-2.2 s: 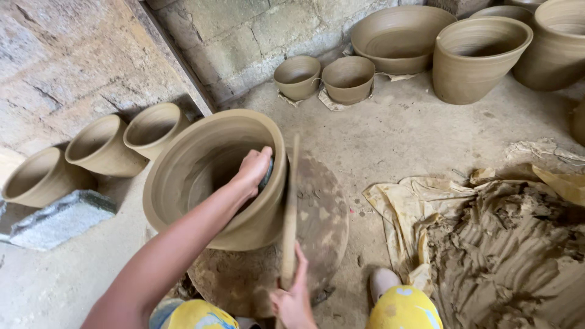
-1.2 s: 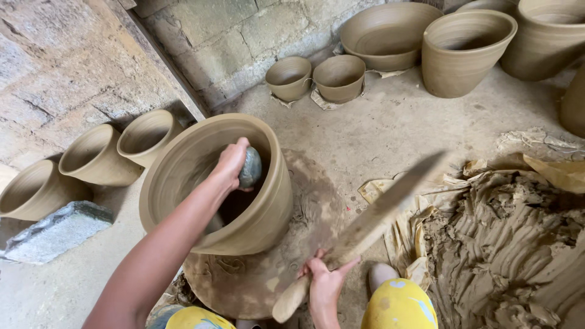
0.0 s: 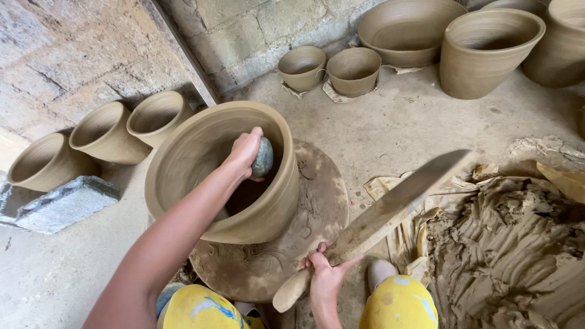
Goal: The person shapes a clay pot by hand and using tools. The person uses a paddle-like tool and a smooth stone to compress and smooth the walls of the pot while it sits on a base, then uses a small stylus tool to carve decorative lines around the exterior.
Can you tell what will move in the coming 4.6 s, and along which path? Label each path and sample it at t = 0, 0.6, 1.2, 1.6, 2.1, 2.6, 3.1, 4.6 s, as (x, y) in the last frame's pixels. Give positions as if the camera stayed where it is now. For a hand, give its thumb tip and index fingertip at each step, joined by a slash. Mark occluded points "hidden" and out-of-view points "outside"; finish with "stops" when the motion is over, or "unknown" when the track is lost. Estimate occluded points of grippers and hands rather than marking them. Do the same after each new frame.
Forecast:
long wooden paddle: (373, 226) (295, 230) (330, 228) (299, 214) (306, 209) (284, 275) (348, 257) (332, 260)
smooth grey-green stone: (261, 157) (267, 172) (258, 159) (260, 182) (231, 218) hidden hidden hidden
large wet clay pot: (223, 174) (218, 178) (217, 180) (212, 172) (208, 184) (206, 218) (195, 239) (197, 251)
left hand: (264, 135)/(270, 146) (271, 144)/(276, 156) (258, 138)/(262, 148) (264, 162)/(266, 170) (236, 219)/(236, 219) (257, 187)/(250, 200) (238, 205)/(247, 215) (239, 223)/(245, 228)
right hand: (302, 259)/(337, 238) (285, 280)/(312, 238) (289, 268)/(325, 229) (285, 284)/(309, 240) (292, 263)/(307, 238) outside/(292, 297) (303, 270)/(360, 244) (308, 305)/(350, 279)

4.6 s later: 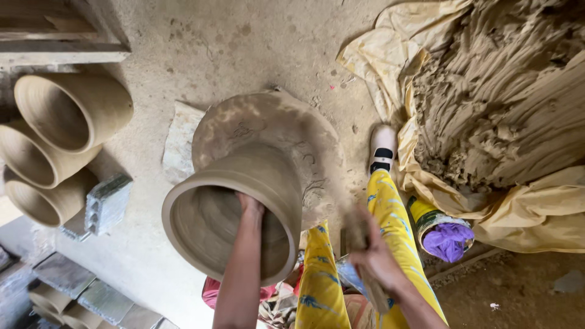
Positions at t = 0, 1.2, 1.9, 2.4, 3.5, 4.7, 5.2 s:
long wooden paddle: (346, 210) (330, 223) (317, 227) (317, 222) (348, 222) (376, 195) (312, 208)
left hand: (243, 176)/(248, 171) (244, 177)/(251, 171) (244, 174)/(252, 167) (244, 175)/(252, 168) (240, 167)/(250, 160) (239, 162)/(251, 156) (243, 157)/(253, 152)
right hand: (350, 257)/(361, 214) (339, 261)/(339, 214) (326, 264)/(340, 225) (329, 269)/(326, 222) (333, 250)/(343, 207) (353, 236)/(379, 189) (343, 256)/(342, 201)

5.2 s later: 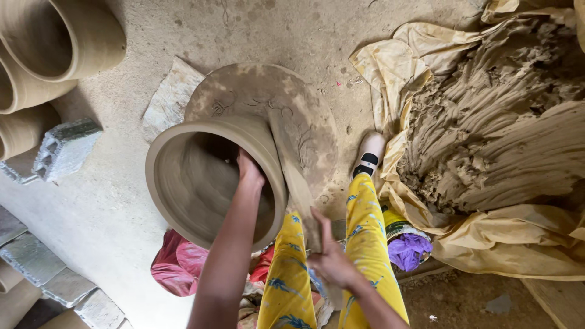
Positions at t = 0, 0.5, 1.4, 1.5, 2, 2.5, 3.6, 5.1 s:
long wooden paddle: (303, 201) (329, 204) (374, 186) (382, 184) (298, 201) (309, 200) (340, 206) (366, 161)
smooth grey-green stone: hidden hidden (251, 170) (247, 165) hidden hidden (246, 159) (248, 156)
large wet clay pot: (219, 186) (218, 186) (217, 182) (218, 180) (215, 182) (213, 183) (216, 176) (215, 172)
left hand: (242, 137)/(252, 135) (242, 137)/(249, 135) (235, 139)/(244, 140) (234, 139)/(244, 137) (236, 136)/(246, 133) (234, 136)/(243, 135) (233, 132)/(242, 131) (229, 132)/(237, 133)
right hand: (323, 253)/(332, 201) (332, 248)/(340, 194) (354, 231)/(380, 190) (342, 230)/(376, 193) (317, 249)/(332, 205) (320, 254)/(320, 201) (324, 236)/(350, 187) (344, 223)/(367, 177)

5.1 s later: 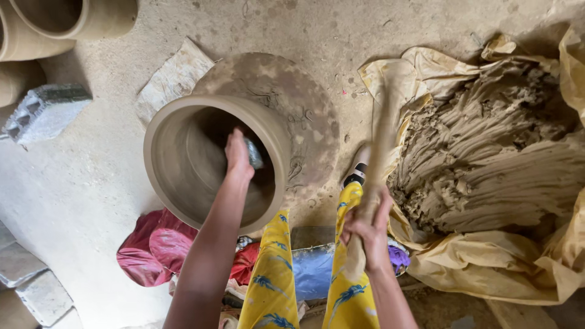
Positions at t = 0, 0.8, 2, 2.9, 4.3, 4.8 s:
long wooden paddle: (376, 174) (368, 170) (356, 185) (394, 179) (313, 212) (328, 225)
smooth grey-green stone: (253, 154) (260, 144) (262, 150) (249, 156) (259, 168) (260, 177)
large wet clay pot: (218, 164) (223, 158) (224, 163) (220, 167) (227, 176) (226, 177)
left hand: (239, 127)/(245, 129) (243, 121)/(243, 123) (248, 126)/(247, 127) (241, 131)/(249, 135) (249, 139)/(258, 139) (252, 146)/(259, 147)
right hand: (348, 232)/(374, 190) (355, 228)/(376, 186) (345, 237)/(363, 191) (346, 235)/(376, 195) (324, 266)/(347, 212) (329, 270)/(342, 216)

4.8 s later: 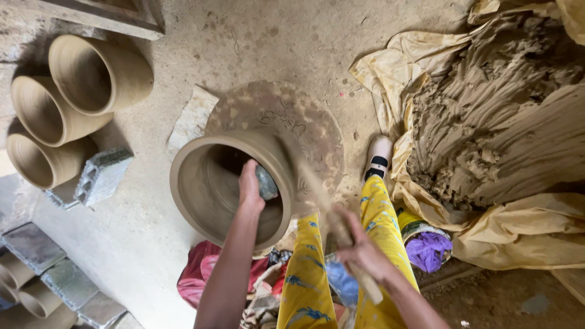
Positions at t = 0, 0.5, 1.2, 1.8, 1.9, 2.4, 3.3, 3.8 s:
long wooden paddle: (329, 210) (359, 186) (337, 209) (337, 194) (306, 202) (330, 202) (368, 159) (306, 206)
smooth grey-green stone: (265, 183) (257, 171) (260, 175) (253, 169) (261, 173) (257, 175) (249, 166) (266, 173)
right hand: (339, 252)/(340, 198) (348, 233)/(364, 184) (341, 247)/(339, 194) (329, 242)/(338, 189) (328, 253)/(322, 198) (335, 241)/(335, 190) (339, 231)/(364, 181) (324, 253)/(331, 200)

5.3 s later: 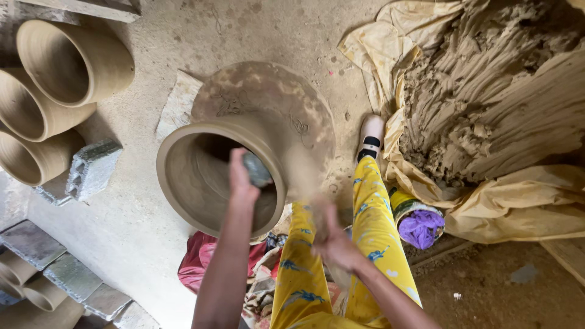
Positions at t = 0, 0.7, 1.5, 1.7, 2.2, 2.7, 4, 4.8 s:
long wooden paddle: (311, 196) (336, 173) (303, 184) (310, 183) (349, 96) outside (366, 107) hidden
smooth grey-green stone: (256, 170) (247, 161) (249, 159) (244, 151) (154, 260) (187, 235) (201, 273) (285, 222)
large wet clay pot: (223, 177) (226, 172) (220, 179) (221, 182) (208, 173) stops
left hand: (239, 149)/(250, 150) (237, 143)/(248, 144) (231, 138)/(243, 138) (226, 133)/(241, 131) (129, 261)/(138, 238) (174, 244)/(175, 228) (189, 286)/(187, 275) (273, 224)/(278, 223)
right hand: (320, 238)/(332, 179) (322, 228)/(336, 174) (330, 235)/(316, 182) (338, 234)/(318, 181) (344, 148)/(351, 124) (311, 110)/(322, 88) (353, 140)/(357, 128) (310, 162)/(309, 149)

